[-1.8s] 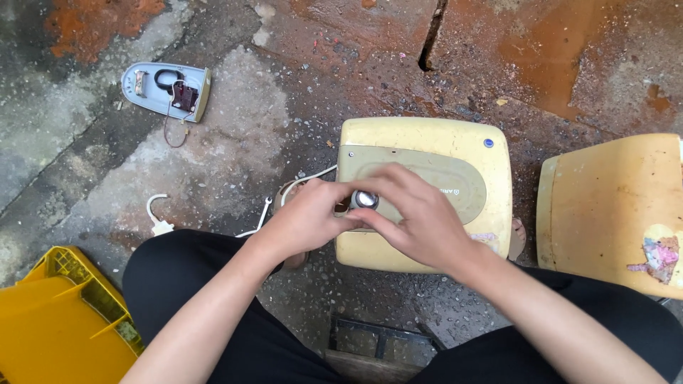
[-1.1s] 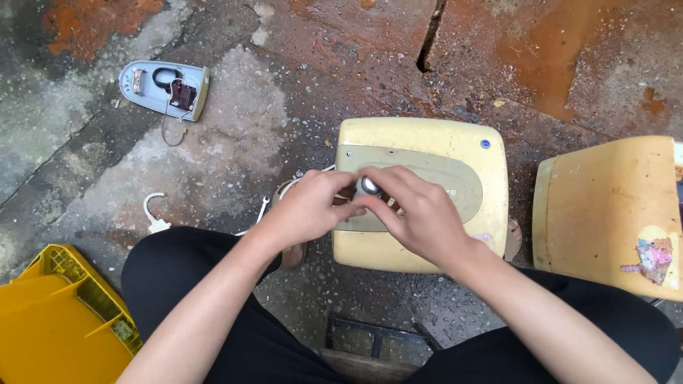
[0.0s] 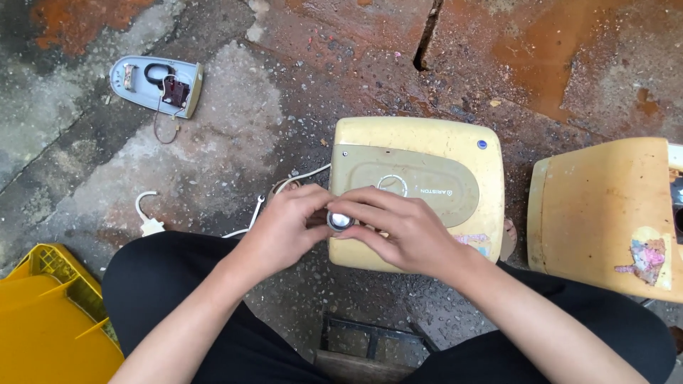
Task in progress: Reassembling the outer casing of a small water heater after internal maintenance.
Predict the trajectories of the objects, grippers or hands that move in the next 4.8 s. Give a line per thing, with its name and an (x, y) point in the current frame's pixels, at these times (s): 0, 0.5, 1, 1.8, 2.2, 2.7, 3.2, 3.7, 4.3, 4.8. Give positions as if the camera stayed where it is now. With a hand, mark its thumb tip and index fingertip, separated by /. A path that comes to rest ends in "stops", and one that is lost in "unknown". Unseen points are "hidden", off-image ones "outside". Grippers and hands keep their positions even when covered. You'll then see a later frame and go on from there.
screwdriver with gray handle and shiny metal cap: (339, 221) (350, 204) (365, 205) (354, 204) (360, 209) (352, 204) (361, 204) (356, 206) (356, 207) (348, 202)
left hand: (330, 235)/(338, 214) (353, 232)/(352, 204) (363, 233)/(362, 190) (350, 226)/(364, 169) (346, 225)/(359, 201) (351, 227)/(355, 160) (369, 240)/(360, 190) (359, 229)/(365, 178) (357, 235)/(363, 158) (359, 228)/(358, 181)
right hand: (344, 234)/(331, 209) (348, 221)/(343, 196) (358, 219)/(361, 192) (360, 213)/(347, 195) (359, 221)/(345, 196) (357, 210)/(338, 190) (355, 215)/(359, 188) (350, 213)/(334, 196) (355, 216)/(337, 190) (348, 216)/(350, 189)

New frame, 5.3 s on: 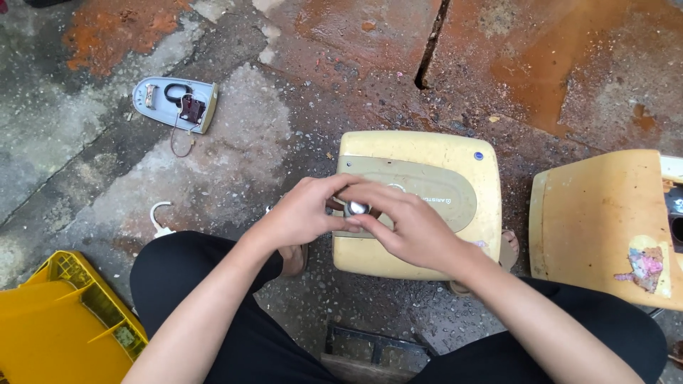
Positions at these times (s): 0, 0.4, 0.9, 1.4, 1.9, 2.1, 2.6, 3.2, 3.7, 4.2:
left hand: (358, 234)/(367, 184) (355, 240)/(358, 200) (358, 236)/(361, 182) (350, 234)/(358, 200) (358, 237)/(373, 186) (341, 226)/(360, 153) (345, 224)/(366, 173) (347, 237)/(367, 168) (353, 227)/(349, 196) (353, 234)/(370, 181)
right hand: (355, 218)/(343, 198) (355, 223)/(341, 200) (361, 219)/(340, 194) (358, 220)/(350, 198) (349, 224)/(360, 199) (367, 214)/(347, 193) (349, 224)/(352, 192) (361, 219)/(347, 197) (349, 216)/(347, 187) (368, 219)/(343, 198)

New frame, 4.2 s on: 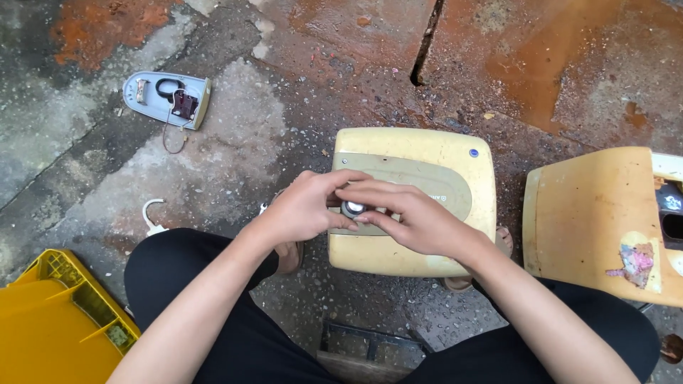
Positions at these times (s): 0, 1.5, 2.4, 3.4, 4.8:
screwdriver with gray handle and shiny metal cap: (353, 208) (343, 207) (352, 204) (336, 205) (347, 123)
left hand: (351, 232)/(367, 179) (342, 228)/(330, 209) (352, 229)/(351, 216) (347, 229)/(358, 216) (357, 144)/(348, 137)
right hand: (365, 217)/(340, 196) (357, 212)/(338, 198) (365, 210)/(355, 191) (436, 177)/(433, 154) (431, 177)/(425, 156)

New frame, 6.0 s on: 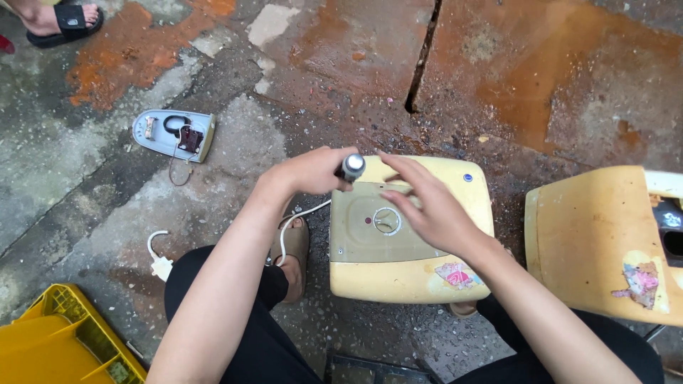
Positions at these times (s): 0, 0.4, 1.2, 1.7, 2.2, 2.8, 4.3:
screwdriver with gray handle and shiny metal cap: (351, 169) (344, 154) (351, 156) (342, 155) (338, 159) (353, 149) (351, 154)
left hand: (351, 191)/(358, 172) (355, 188)/(356, 158) (358, 180)/(355, 155) (355, 170)/(348, 153) (345, 171)/(339, 154) (363, 176)/(353, 148) (358, 172)/(353, 158)
right hand: (387, 192)/(378, 152) (340, 164)/(344, 142) (344, 162)/(340, 147) (328, 160)/(332, 139) (320, 166)/(319, 144) (341, 157)/(348, 131) (343, 159)/(342, 131)

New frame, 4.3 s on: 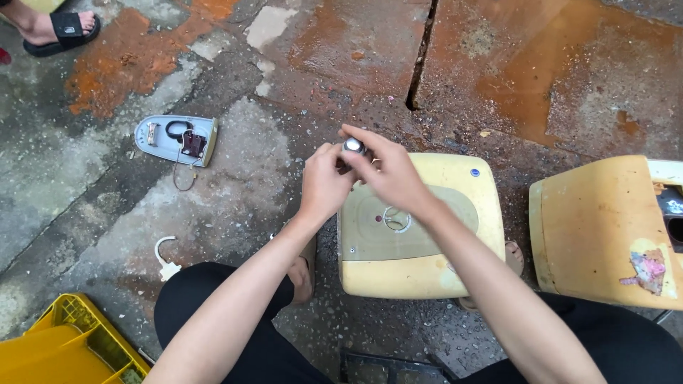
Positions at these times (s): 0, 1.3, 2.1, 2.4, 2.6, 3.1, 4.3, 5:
screwdriver with gray handle and shiny metal cap: (352, 150) (353, 150) (363, 157) (365, 147) (361, 152) (358, 160) (353, 155) (345, 167)
left hand: (359, 169)/(354, 154) (355, 172)/(357, 161) (358, 173)/(361, 152) (365, 165)/(360, 142) (356, 168)/(362, 142) (363, 176)/(367, 155) (356, 161)/(351, 125) (355, 147)/(351, 128)
right hand: (345, 155)/(344, 127) (341, 154)/(354, 134) (366, 159)/(351, 142) (355, 147)/(364, 127) (370, 154)/(363, 133) (354, 152)/(352, 143) (373, 161)/(358, 142) (478, 182)/(471, 167)

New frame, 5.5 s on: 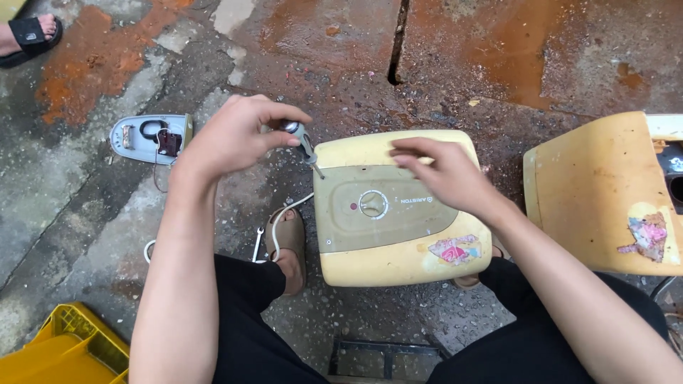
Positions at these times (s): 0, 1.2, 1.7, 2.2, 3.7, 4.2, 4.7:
screwdriver with gray handle and shiny metal cap: (303, 143) (309, 150) (316, 148) (320, 147) (325, 140) (328, 149) (323, 141)
left hand: (292, 142)/(305, 122) (302, 156)/(310, 139) (319, 157)/(314, 136) (330, 160)/(331, 136) (334, 148)/(318, 131) (321, 158)/(339, 139) (332, 147)/(339, 138)
right hand: (402, 158)/(394, 142) (317, 167)/(305, 131) (312, 173)/(324, 152) (323, 170)/(325, 143) (320, 163)/(329, 146) (336, 172)/(325, 154) (320, 173)/(327, 141)

